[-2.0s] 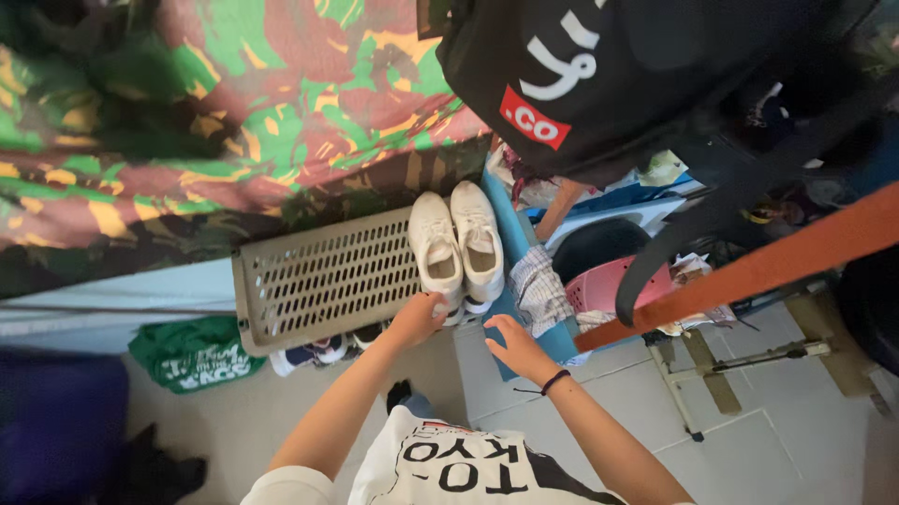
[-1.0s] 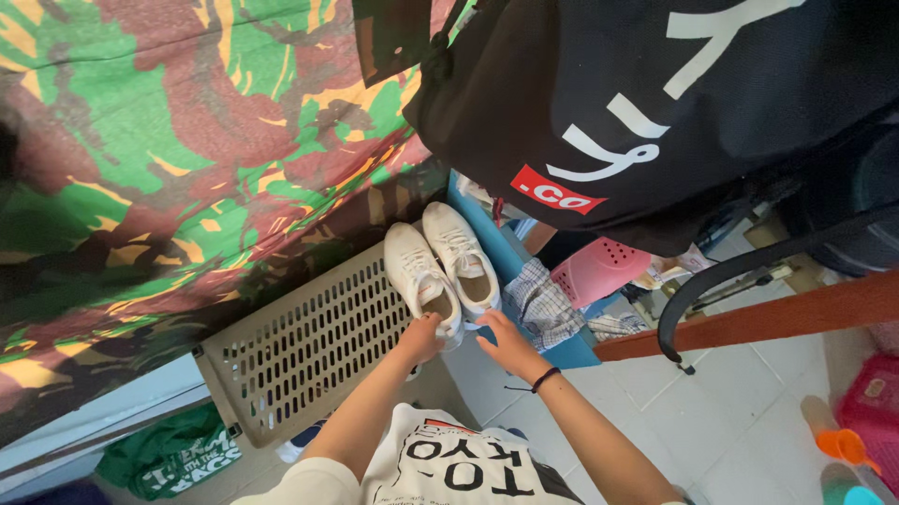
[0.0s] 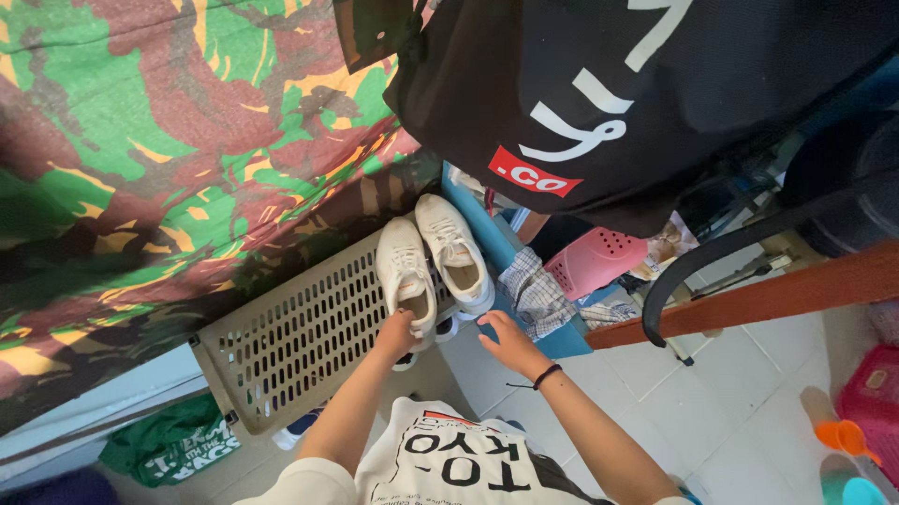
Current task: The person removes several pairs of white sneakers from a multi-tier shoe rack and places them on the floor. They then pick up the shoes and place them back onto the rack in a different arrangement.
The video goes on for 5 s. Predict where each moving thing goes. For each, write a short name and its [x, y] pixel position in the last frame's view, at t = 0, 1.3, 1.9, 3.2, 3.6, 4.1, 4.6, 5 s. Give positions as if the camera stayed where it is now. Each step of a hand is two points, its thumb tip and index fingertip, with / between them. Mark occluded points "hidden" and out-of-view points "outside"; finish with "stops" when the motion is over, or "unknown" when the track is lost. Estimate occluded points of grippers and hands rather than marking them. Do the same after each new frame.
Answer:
white sneaker: [406, 276] [393, 338] [366, 408] outside outside outside outside outside
left hand: [420, 341]/[413, 324] [431, 386]/[414, 371] [418, 444]/[395, 435] outside outside outside outside outside
right hand: [482, 339]/[481, 324] [505, 369]/[498, 353] [478, 402]/[467, 387] outside outside outside [316, 492]/[299, 492] [300, 501]/[281, 500]

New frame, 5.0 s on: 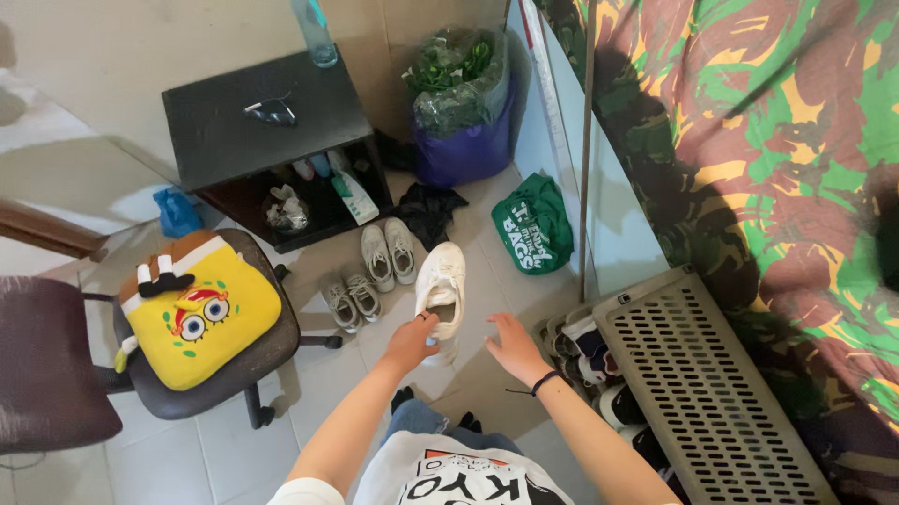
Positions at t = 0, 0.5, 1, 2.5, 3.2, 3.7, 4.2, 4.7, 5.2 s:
white sneaker: [441, 290] [428, 278] [426, 264] [437, 261] [436, 258] [437, 254] [438, 252] [433, 234] [433, 234]
left hand: [436, 351]/[434, 325] [423, 344]/[424, 318] [419, 332]/[419, 309] [437, 289]/[434, 271] [433, 288]/[433, 274] [437, 284]/[430, 272] [437, 279]/[435, 276] [434, 265]/[431, 259] [438, 267]/[434, 263]
right hand: [489, 340]/[490, 322] [475, 328]/[478, 309] [466, 322]/[471, 304] [471, 280]/[473, 268] [470, 286]/[473, 273] [467, 286]/[469, 275] [461, 283]/[463, 272] [460, 272]/[463, 258] [469, 284]/[474, 264]

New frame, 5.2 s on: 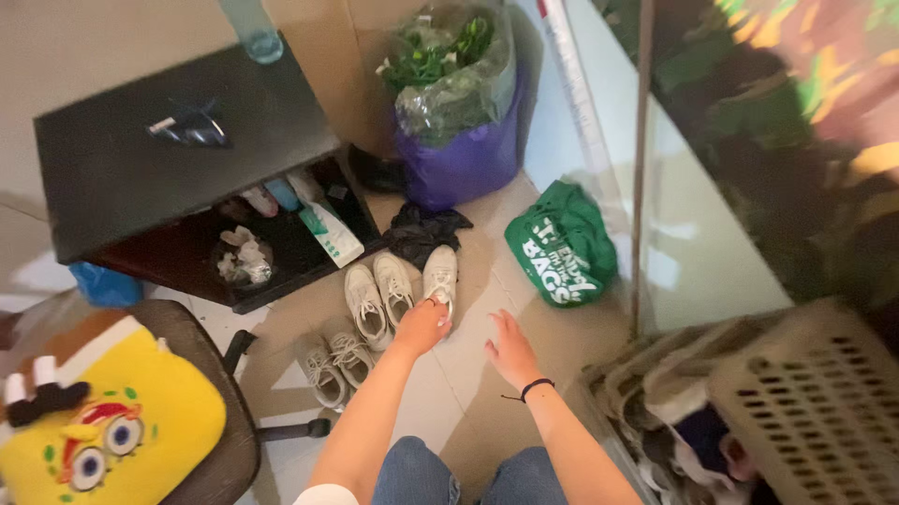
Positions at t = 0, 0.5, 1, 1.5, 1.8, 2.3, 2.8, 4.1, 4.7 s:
left hand: [448, 325]/[443, 319] [477, 373]/[471, 354] [468, 366]/[462, 336] [462, 362]/[457, 340] [481, 372]/[477, 354] [557, 423]/[555, 404] outside outside outside
right hand: [489, 343]/[493, 316] [522, 384]/[524, 357] [528, 380]/[536, 345] [548, 411]/[556, 378] [559, 441]/[566, 408] outside/[649, 494] outside outside outside

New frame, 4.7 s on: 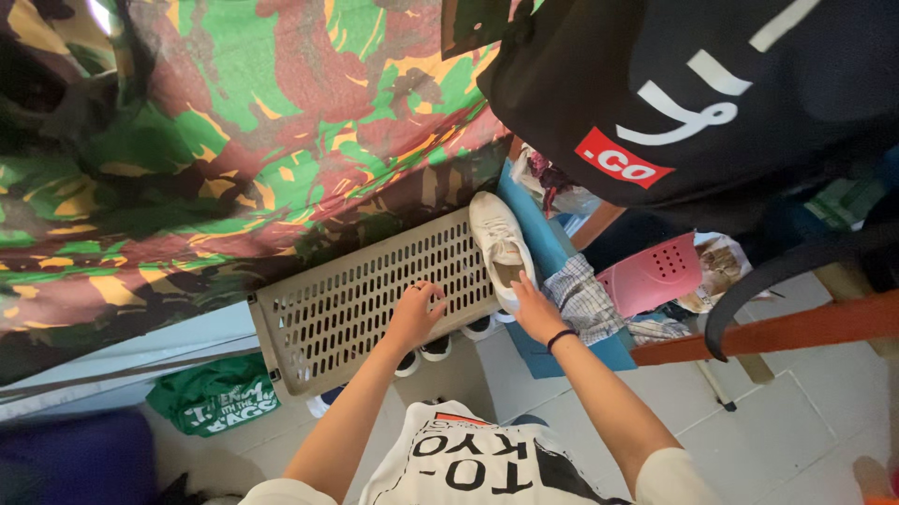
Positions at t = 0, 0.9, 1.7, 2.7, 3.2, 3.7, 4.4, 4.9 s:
white sneaker: [501, 248] [501, 246] [505, 284] [540, 383] [497, 455] outside outside outside
left hand: [444, 306]/[439, 297] [421, 308]/[418, 303] [434, 321]/[430, 315] [453, 425]/[446, 419] [420, 474]/[411, 468] outside outside outside
right hand: [520, 312]/[515, 284] [520, 304]/[519, 296] [526, 335]/[527, 319] [547, 380]/[533, 353] [505, 427]/[488, 398] [451, 465]/[433, 433] outside outside/[360, 497]

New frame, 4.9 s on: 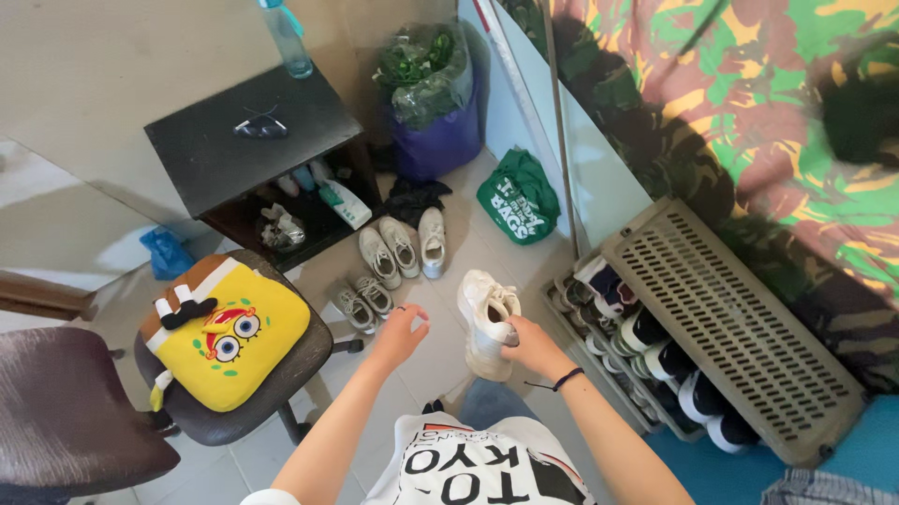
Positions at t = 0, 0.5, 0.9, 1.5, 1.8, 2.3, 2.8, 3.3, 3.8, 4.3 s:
white sneaker: [487, 321] [502, 276] [510, 251] [501, 235] [487, 225] [474, 227] [473, 238] [470, 236] [468, 238] [457, 224]
left hand: [426, 328]/[422, 320] [434, 294]/[431, 288] [447, 278]/[442, 273] [452, 272]/[447, 268] [455, 261]/[451, 255] [452, 253]/[448, 248] [448, 258]/[445, 253] [446, 264]/[443, 259] stops
right hand: [504, 352]/[506, 329] [511, 315]/[511, 296] [517, 296]/[516, 274] [511, 288]/[509, 268] [498, 273]/[498, 257] [484, 264]/[482, 249] [476, 260]/[476, 249] [476, 263]/[472, 253] [465, 271]/[464, 257] [461, 260]/[465, 250]

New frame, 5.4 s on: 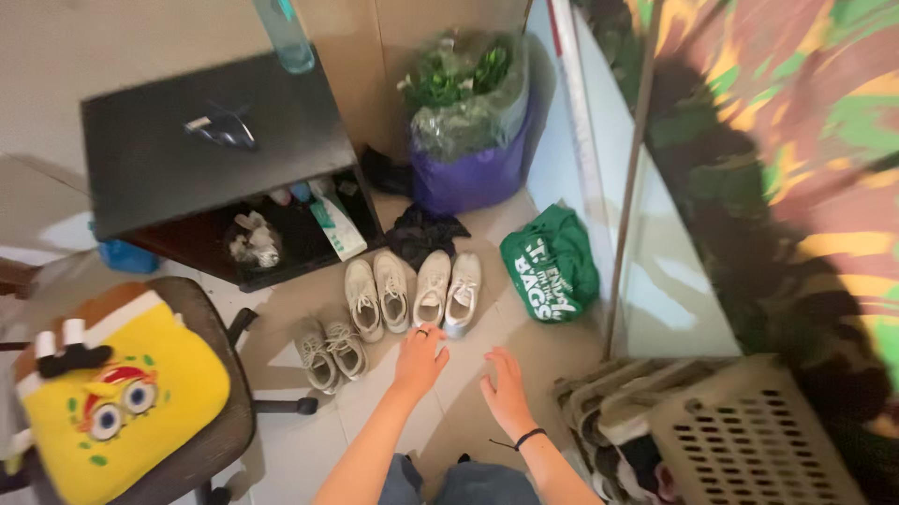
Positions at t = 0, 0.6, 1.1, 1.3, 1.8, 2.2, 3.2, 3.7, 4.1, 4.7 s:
left hand: [446, 352]/[443, 339] [453, 357]/[444, 348] [441, 371]/[435, 364] [434, 376]/[428, 367] [420, 417]/[416, 406] [381, 469]/[379, 456] outside outside outside [522, 501]/[527, 485]
right hand: [486, 378]/[488, 359] [509, 376]/[514, 357] [517, 392]/[520, 371] [518, 400]/[519, 379] [494, 445]/[500, 423] outside outside outside outside outside

